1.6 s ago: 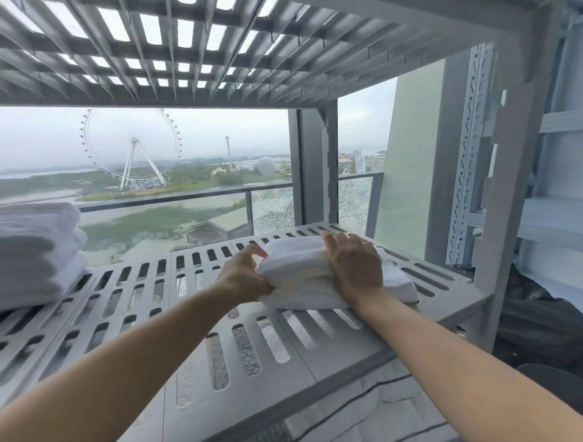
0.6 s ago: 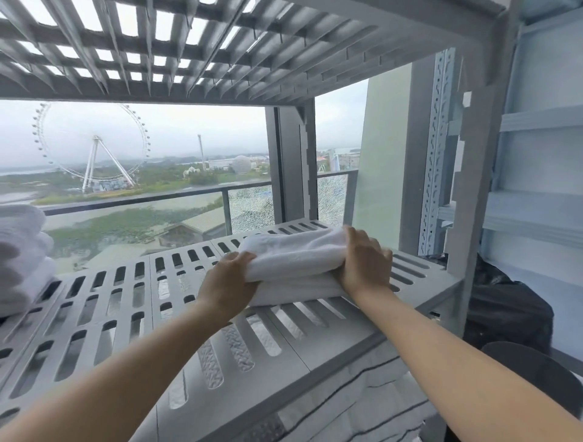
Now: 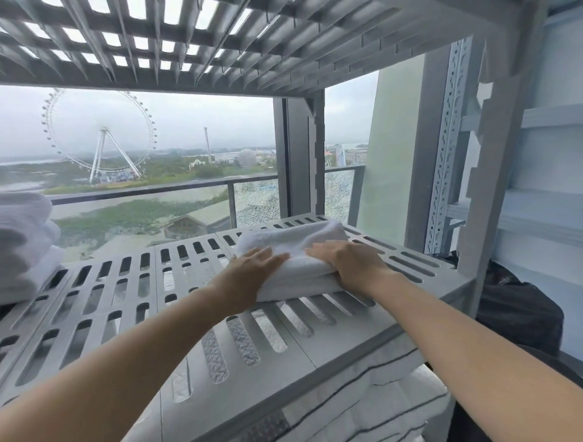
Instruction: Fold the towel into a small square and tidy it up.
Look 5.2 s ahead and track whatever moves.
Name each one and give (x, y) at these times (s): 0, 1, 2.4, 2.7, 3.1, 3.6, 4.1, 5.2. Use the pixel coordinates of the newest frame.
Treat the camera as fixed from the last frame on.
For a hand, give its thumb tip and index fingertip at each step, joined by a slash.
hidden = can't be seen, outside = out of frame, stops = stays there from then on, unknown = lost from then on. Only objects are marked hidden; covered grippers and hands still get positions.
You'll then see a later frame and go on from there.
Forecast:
white folded towel: (295, 260) (300, 270) (320, 258) (307, 260) (299, 258) (296, 258) (294, 258) (297, 265)
left hand: (261, 288)/(288, 251) (301, 244)/(300, 234) (285, 276)/(298, 244) (260, 284)/(255, 247) (264, 285)/(257, 254) (259, 284)/(260, 246) (258, 282)/(265, 250) (282, 253)/(282, 240)
right hand: (335, 260)/(303, 246) (305, 238)/(299, 236) (354, 236)/(343, 237) (352, 233)/(334, 236) (322, 273)/(304, 247) (326, 263)/(306, 233) (326, 273)/(300, 257) (320, 229)/(315, 223)

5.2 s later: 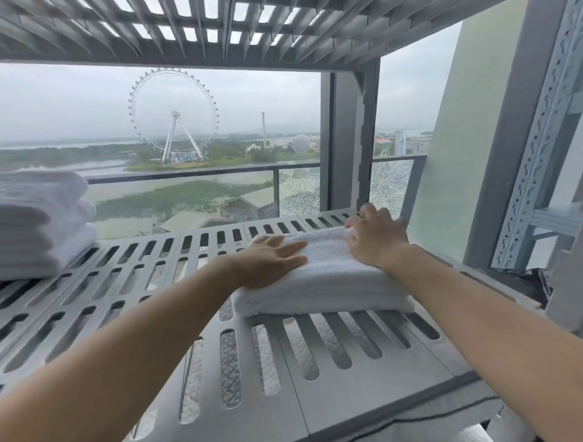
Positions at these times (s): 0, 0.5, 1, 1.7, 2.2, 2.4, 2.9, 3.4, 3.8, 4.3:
white folded towel: (321, 272) (286, 270) (325, 274) (313, 255) (303, 253) (301, 254) (308, 254) (300, 259) (298, 255) (296, 254)
left hand: (302, 257)/(306, 240) (272, 246)/(270, 244) (309, 291)/(313, 273) (281, 272)/(288, 256) (241, 239)/(275, 229) (250, 269)/(270, 254) (276, 229)/(282, 233) (281, 217)/(259, 214) (277, 224)/(263, 216) (238, 244)/(242, 242)
right hand: (353, 231)/(348, 224) (316, 279)/(293, 260) (321, 247)/(306, 250) (351, 271)/(332, 239) (354, 265)/(328, 242) (362, 263)/(328, 241) (317, 227)/(304, 224) (301, 217)/(311, 224) (305, 214)/(310, 214) (279, 224)/(279, 210)

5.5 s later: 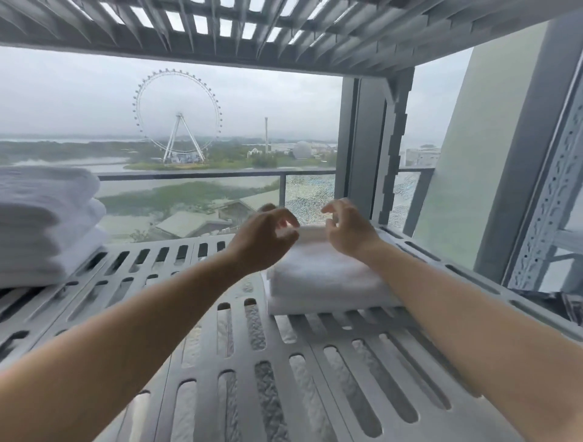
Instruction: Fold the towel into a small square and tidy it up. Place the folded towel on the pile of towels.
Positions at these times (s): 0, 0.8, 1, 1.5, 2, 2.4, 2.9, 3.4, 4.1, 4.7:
white folded towel: (328, 272) (342, 271) (345, 272) (348, 264) (339, 272) (356, 267) (334, 265) (282, 302) hidden hidden
left hand: (294, 229)/(297, 225) (332, 247)/(329, 230) (330, 255)/(340, 251) (359, 308)/(372, 265) (329, 251)/(325, 238) (321, 309)/(343, 263) (317, 301)/(328, 258) (198, 352)/(246, 283) unknown
right hand: (328, 218)/(322, 212) (364, 227)/(353, 221) (363, 247)/(353, 248) (376, 257)/(362, 254) (348, 249)/(339, 235) (360, 286)/(344, 263) (363, 275)/(343, 252) (326, 310)/(306, 275) unknown

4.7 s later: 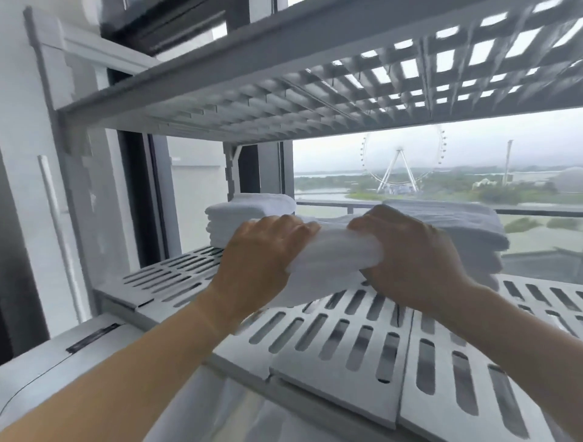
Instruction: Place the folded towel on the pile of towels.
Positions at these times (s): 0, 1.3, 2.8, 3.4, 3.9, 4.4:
white folded towel: (323, 257) (322, 216) (327, 227) (328, 225) (321, 218) (322, 217)
left hand: (277, 265)/(308, 228) (291, 224)/(308, 213) (321, 209)/(331, 209) (326, 214)/(329, 210) (299, 261)/(314, 223) (307, 257)/(318, 218)
right hand: (364, 260)/(347, 233) (341, 232)/(331, 212) (326, 213)/(328, 207) (334, 207)/(334, 208) (336, 263)/(326, 216) (338, 262)/(326, 213)

